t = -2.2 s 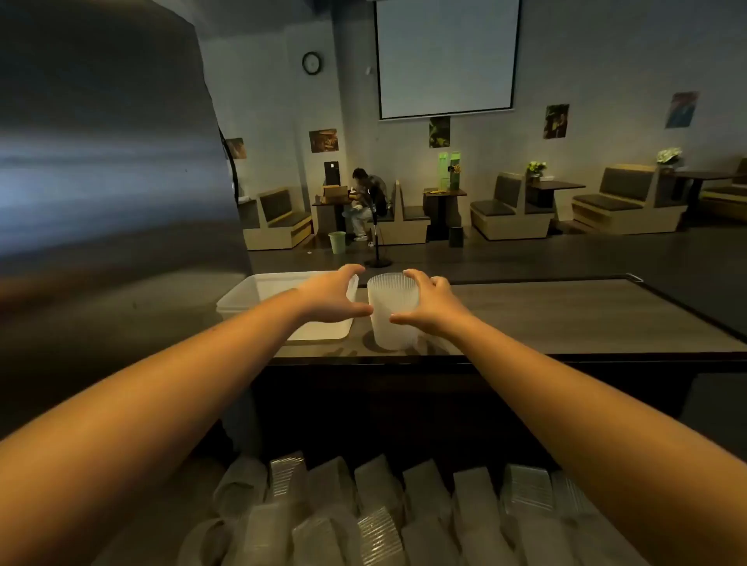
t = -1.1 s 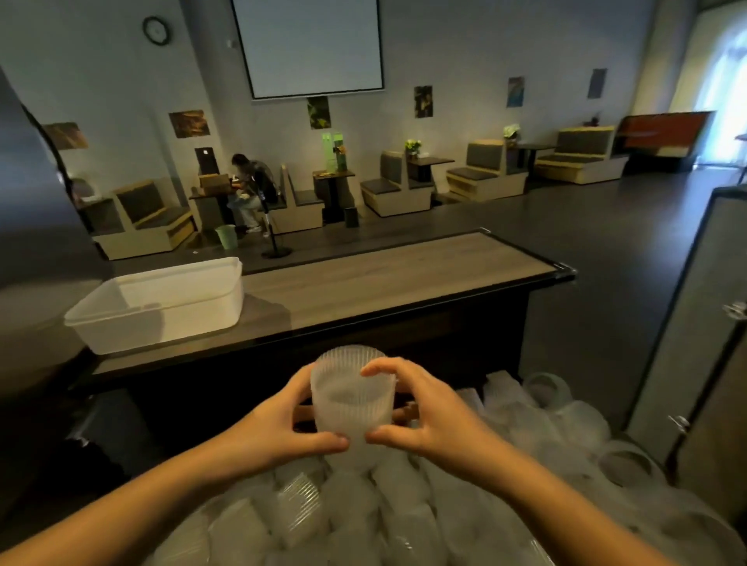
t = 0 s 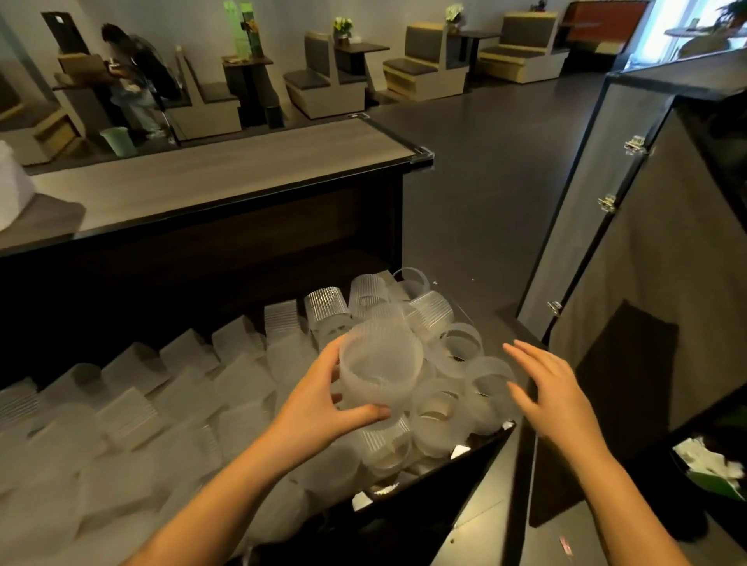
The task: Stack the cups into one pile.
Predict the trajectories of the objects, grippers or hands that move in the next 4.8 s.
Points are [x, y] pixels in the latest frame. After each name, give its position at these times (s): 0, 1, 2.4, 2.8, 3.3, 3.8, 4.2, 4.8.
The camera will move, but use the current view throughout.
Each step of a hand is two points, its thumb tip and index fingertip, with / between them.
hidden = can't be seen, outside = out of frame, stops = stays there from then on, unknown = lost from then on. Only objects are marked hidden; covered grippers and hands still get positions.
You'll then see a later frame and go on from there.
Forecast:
stack of translucent ribbed cups: [381, 368] [388, 386] [377, 365] [370, 373] [361, 380] [364, 364] [352, 359] [351, 358]
translucent ribbed cup: [490, 391] [428, 360] hidden hidden hidden hidden hidden hidden
translucent ribbed cup: [455, 350] hidden [461, 332] [430, 337] [404, 355] hidden hidden hidden
left hand: [400, 411]/[368, 329] [409, 424]/[398, 346] [391, 416]/[366, 336] [384, 423]/[362, 339] [373, 427]/[359, 348] [372, 416]/[351, 335] [362, 410]/[336, 328] [363, 411]/[338, 329]
right hand: [503, 379]/[502, 338] [428, 335]/[416, 331] [483, 312]/[474, 298] [433, 304]/[416, 303] [404, 323]/[385, 318] [422, 293]/[409, 287] [444, 308]/[443, 305] [449, 285]/[431, 285]

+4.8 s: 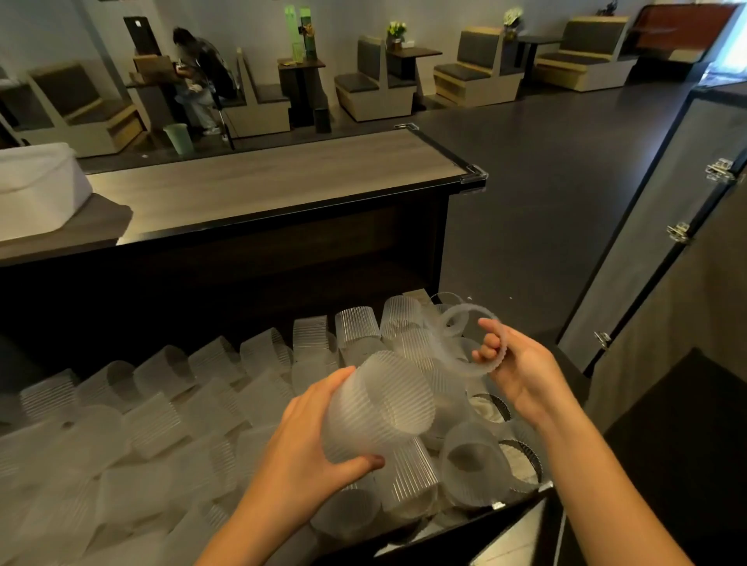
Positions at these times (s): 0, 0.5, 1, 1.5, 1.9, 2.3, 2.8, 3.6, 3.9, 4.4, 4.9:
stack of translucent ribbed cups: [379, 407] [365, 410] [353, 416] [365, 426] [344, 406] [342, 403] [342, 387] [365, 418] [396, 421] [404, 418] [402, 411]
translucent ribbed cup: [467, 341] [458, 350] [402, 391] [396, 409] hidden hidden hidden hidden hidden hidden hidden
translucent ribbed cup: [448, 309] [448, 309] [448, 309] [448, 309] [448, 309] [447, 309] [431, 268] [405, 405] hidden hidden hidden
translucent ribbed cup: [517, 459] [517, 459] [517, 459] [517, 459] [517, 459] [517, 459] [517, 459] [517, 459] [517, 459] [526, 459] [543, 427]
left hand: [389, 473]/[368, 370] [376, 475]/[356, 375] [373, 475]/[358, 376] [374, 494]/[363, 385] [352, 478]/[337, 368] [348, 474]/[323, 361] [348, 450]/[329, 354] [366, 480]/[359, 382] [387, 482]/[378, 387] [395, 483]/[391, 384] [396, 475]/[390, 382]
right hand: [494, 325]/[474, 322] [468, 338]/[448, 337] [413, 367]/[394, 376] [394, 375]/[373, 386] [460, 312]/[471, 302] [466, 316]/[466, 316] [438, 277]/[433, 269] [412, 378]/[402, 365] [513, 391]/[508, 379] [538, 439]/[544, 424] [566, 411]/[566, 403]

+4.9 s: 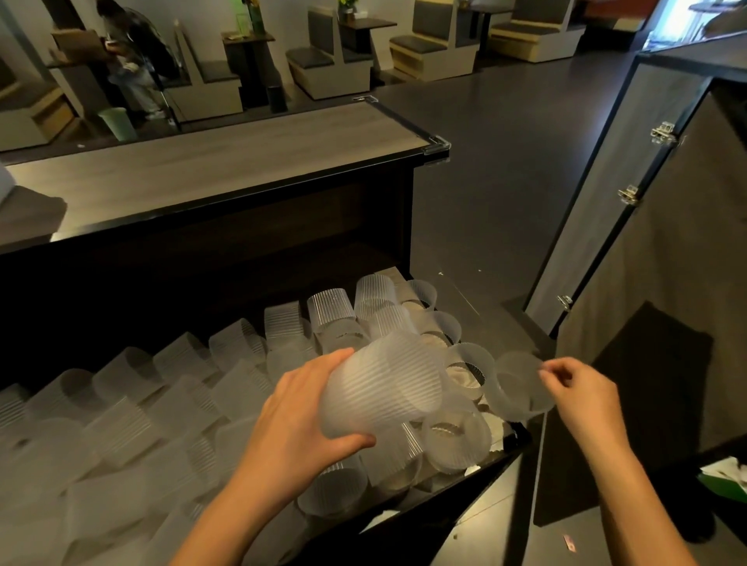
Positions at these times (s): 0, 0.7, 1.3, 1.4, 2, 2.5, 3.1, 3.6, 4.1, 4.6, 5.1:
stack of translucent ribbed cups: [382, 386] [373, 392] [373, 391] [373, 390] [373, 386] [356, 391] [370, 386] [374, 378] [371, 367] stops
translucent ribbed cup: [518, 386] [427, 370] hidden hidden hidden hidden hidden hidden hidden hidden hidden
translucent ribbed cup: [469, 368] [469, 368] [469, 368] [468, 370] [477, 321] [393, 356] hidden hidden hidden hidden hidden
translucent ribbed cup: [441, 329] [441, 329] [441, 329] [441, 329] [441, 329] [441, 329] [441, 329] [444, 329] [461, 285] [411, 346] hidden
left hand: [381, 449]/[367, 359] [377, 454]/[365, 360] [367, 458]/[356, 364] [367, 458]/[355, 362] [365, 451]/[354, 360] [356, 453]/[343, 360] [359, 451]/[349, 359] [365, 444]/[353, 353] [364, 431]/[349, 345] [363, 425]/[346, 346] [360, 434]/[341, 347]
right hand: [538, 370]/[537, 363] [432, 346]/[426, 345] [493, 352]/[501, 345] [483, 357]/[496, 352] [500, 323]/[490, 314] [434, 335]/[421, 331] [435, 326]/[423, 335] [449, 331]/[455, 353] [480, 288]/[466, 288] [424, 334]/[408, 334] [440, 308]/[433, 301]

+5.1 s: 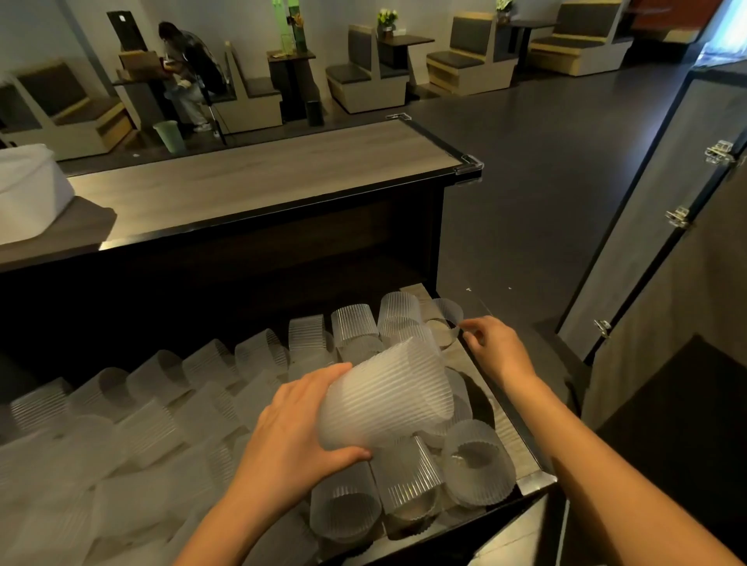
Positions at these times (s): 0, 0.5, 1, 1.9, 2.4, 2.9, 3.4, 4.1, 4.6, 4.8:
stack of translucent ribbed cups: [386, 394] [375, 388] [373, 380] [369, 418] [368, 426] [366, 427] [368, 440] [342, 432] stops
translucent ribbed cup: [442, 319] [446, 320] [469, 299] [408, 442] hidden hidden hidden hidden hidden hidden
translucent ribbed cup: [477, 463] [477, 463] [477, 463] [477, 463] [474, 468] [490, 408] [442, 422] hidden hidden hidden
translucent ribbed cup: [449, 403] [449, 403] [449, 403] hidden hidden hidden hidden [438, 402] [436, 366] [430, 388]
left hand: [375, 462]/[361, 370] [362, 456]/[348, 366] [364, 440]/[345, 357] [355, 481]/[340, 395] [351, 492]/[335, 402] [349, 492]/[337, 408] [351, 511]/[345, 410] [316, 505]/[309, 404] stops
right hand: [465, 330]/[458, 322] [452, 343]/[447, 330] [494, 318]/[484, 309] [433, 460]/[410, 435] [479, 470]/[478, 441] [530, 386]/[530, 377] [440, 393]/[438, 388] [451, 391]/[453, 374] [474, 341]/[474, 338] [457, 355]/[456, 352]

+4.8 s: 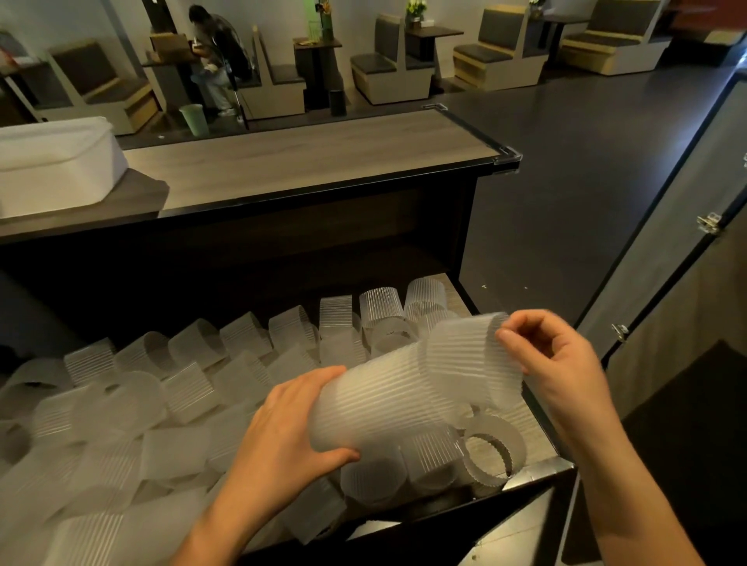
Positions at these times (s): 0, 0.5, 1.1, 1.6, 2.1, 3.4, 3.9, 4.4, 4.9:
stack of translucent ribbed cups: [383, 400] [386, 402] [377, 397] [370, 390] [371, 400] [390, 397] [385, 397] [380, 399] [389, 386]
translucent ribbed cup: [473, 361] [442, 384] hidden hidden hidden hidden hidden hidden hidden
translucent ribbed cup: [437, 322] [437, 322] [442, 333] [492, 302] [448, 359] hidden hidden hidden hidden
translucent ribbed cup: [493, 449] [493, 449] [493, 449] [493, 449] [493, 449] [497, 447] [498, 364] [469, 381] hidden
left hand: [362, 463]/[354, 374] [361, 471]/[353, 379] [348, 460]/[340, 377] [341, 454]/[330, 368] [346, 457]/[336, 374] [360, 457]/[352, 377] [355, 458]/[348, 377] [356, 459]/[350, 377] [354, 448]/[346, 368]
right hand: [497, 333]/[497, 330] [456, 341]/[446, 347] [452, 334]/[458, 315] [487, 295]/[484, 284] [457, 334]/[458, 334] [512, 422]/[507, 417] [507, 340]/[503, 334] [470, 353]/[468, 347] [486, 346]/[478, 338]

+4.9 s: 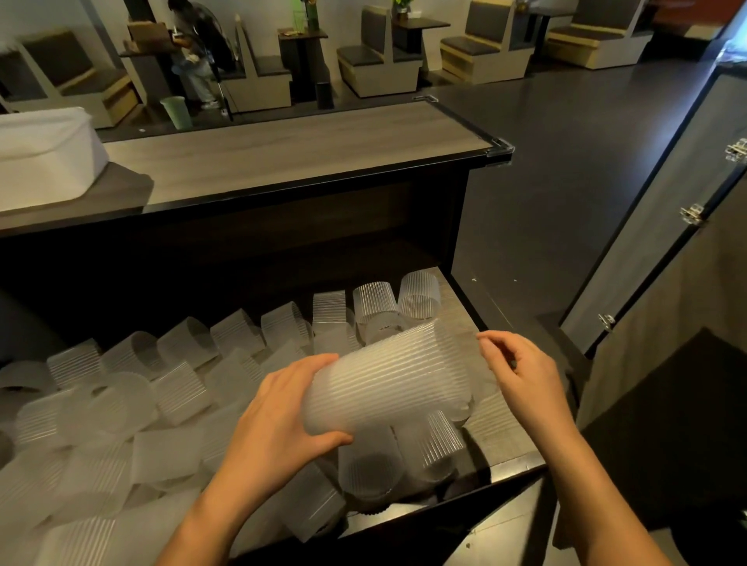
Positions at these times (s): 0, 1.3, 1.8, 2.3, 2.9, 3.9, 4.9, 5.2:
stack of translucent ribbed cups: [386, 380] [371, 376] [366, 383] [371, 388] [362, 385] [359, 383] [351, 390] [355, 389]
translucent ribbed cup: hidden [508, 321] [461, 357] [438, 373] hidden hidden hidden hidden
translucent ribbed cup: hidden hidden hidden hidden [444, 361] [463, 320] [425, 359] [416, 363]
left hand: [353, 443]/[343, 363] [342, 442]/[331, 358] [342, 448]/[332, 367] [339, 454]/[328, 369] [329, 458]/[318, 373] [329, 452]/[311, 376] [321, 465]/[309, 376] [324, 465]/[311, 363]
right hand: [482, 338]/[473, 331] [494, 318]/[488, 314] [460, 340]/[465, 324] [459, 333]/[446, 333] [445, 341]/[453, 340] [481, 326]/[477, 323] [434, 343]/[430, 338] [419, 340]/[409, 337]

